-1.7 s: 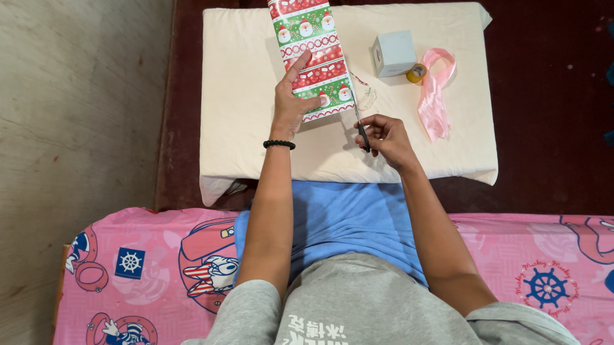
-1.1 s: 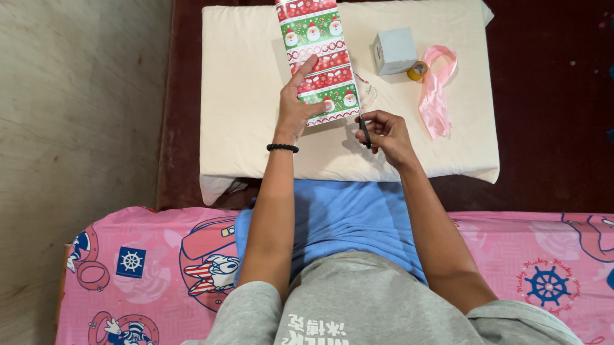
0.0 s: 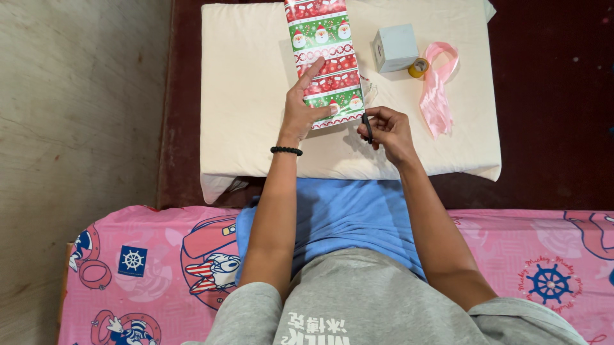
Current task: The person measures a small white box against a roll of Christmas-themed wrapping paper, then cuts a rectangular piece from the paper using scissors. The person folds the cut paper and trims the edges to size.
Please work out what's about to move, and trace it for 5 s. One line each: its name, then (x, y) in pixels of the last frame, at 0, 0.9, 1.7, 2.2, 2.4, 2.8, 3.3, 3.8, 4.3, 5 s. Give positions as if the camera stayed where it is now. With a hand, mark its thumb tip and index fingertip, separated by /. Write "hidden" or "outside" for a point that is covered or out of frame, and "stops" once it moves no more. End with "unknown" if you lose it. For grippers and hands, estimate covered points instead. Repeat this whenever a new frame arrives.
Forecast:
folded Christmas wrapping paper: (324, 60) (332, 65) (331, 66) (336, 70) (337, 70) (338, 70) (341, 73) (342, 73) (343, 72) (346, 77)
black-handled scissors: (366, 119) (370, 116) (369, 117) (370, 112) (371, 113) (371, 112) (372, 111) stops
left hand: (336, 113)/(324, 61) (340, 119)/(331, 64) (341, 118)/(331, 64) (343, 126)/(335, 72) (343, 125)/(336, 72) (343, 124)/(337, 70) (344, 127)/(339, 74) (345, 127)/(341, 73) (345, 127)/(342, 75) (347, 132)/(344, 79)
right hand: (361, 128)/(363, 116) (364, 125)/(365, 112) (363, 126)/(365, 114) (367, 121)/(368, 110) (366, 122)/(367, 111) (366, 122)/(368, 111) (365, 121)/(367, 110) (366, 118)/(367, 107) stops

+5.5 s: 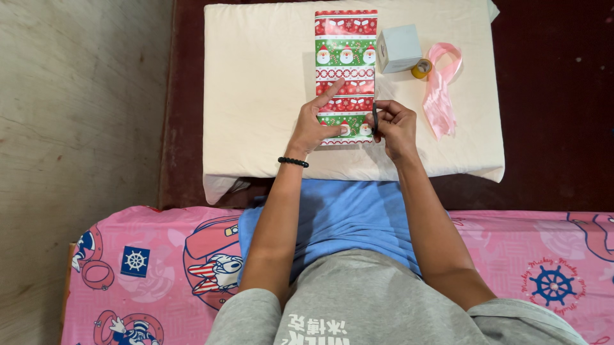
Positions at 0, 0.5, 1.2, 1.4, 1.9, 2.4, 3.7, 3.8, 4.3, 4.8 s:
folded Christmas wrapping paper: (345, 78) (348, 83) (351, 88) (352, 88) (352, 88) (355, 93) stops
black-handled scissors: (375, 106) (377, 104) (380, 103) (380, 103) (380, 103) (383, 101) (382, 97) (383, 96) (383, 94) (385, 89)
left hand: (346, 134)/(344, 81) (347, 138)/(347, 87) (348, 141)/(350, 90) (349, 141)/(350, 90) (349, 142)/(350, 92) (348, 146)/(351, 96) stops
right hand: (368, 116)/(370, 105) (371, 111)/(372, 103) (373, 108)/(374, 100) (373, 108)/(374, 99) (373, 109)/(374, 100) (374, 104)/(375, 95) (375, 99)/(377, 92) (374, 99)/(376, 91) (373, 97)/(376, 90) (377, 92)/(379, 85)

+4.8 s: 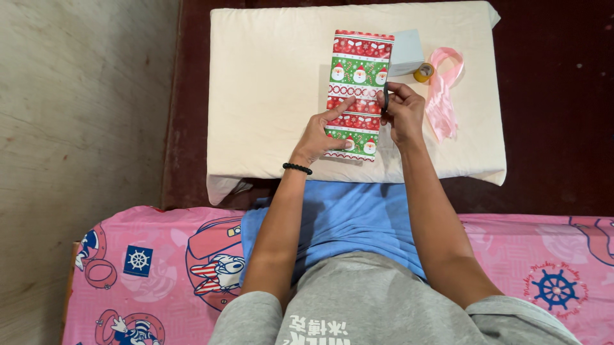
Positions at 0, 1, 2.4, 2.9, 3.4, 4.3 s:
folded Christmas wrapping paper: (357, 96) (359, 99) (359, 105) (358, 106) (339, 90) (299, 80)
left hand: (349, 147)/(354, 100) (350, 151)/(355, 103) (350, 156)/(356, 108) (349, 157)/(355, 109) (342, 139)/(337, 94) (307, 105)/(292, 81)
right hand: (379, 93)/(381, 86) (382, 90)/(385, 83) (383, 90)/(387, 83) (383, 87)/(386, 83) (381, 98)/(389, 86) (390, 101)/(395, 84)

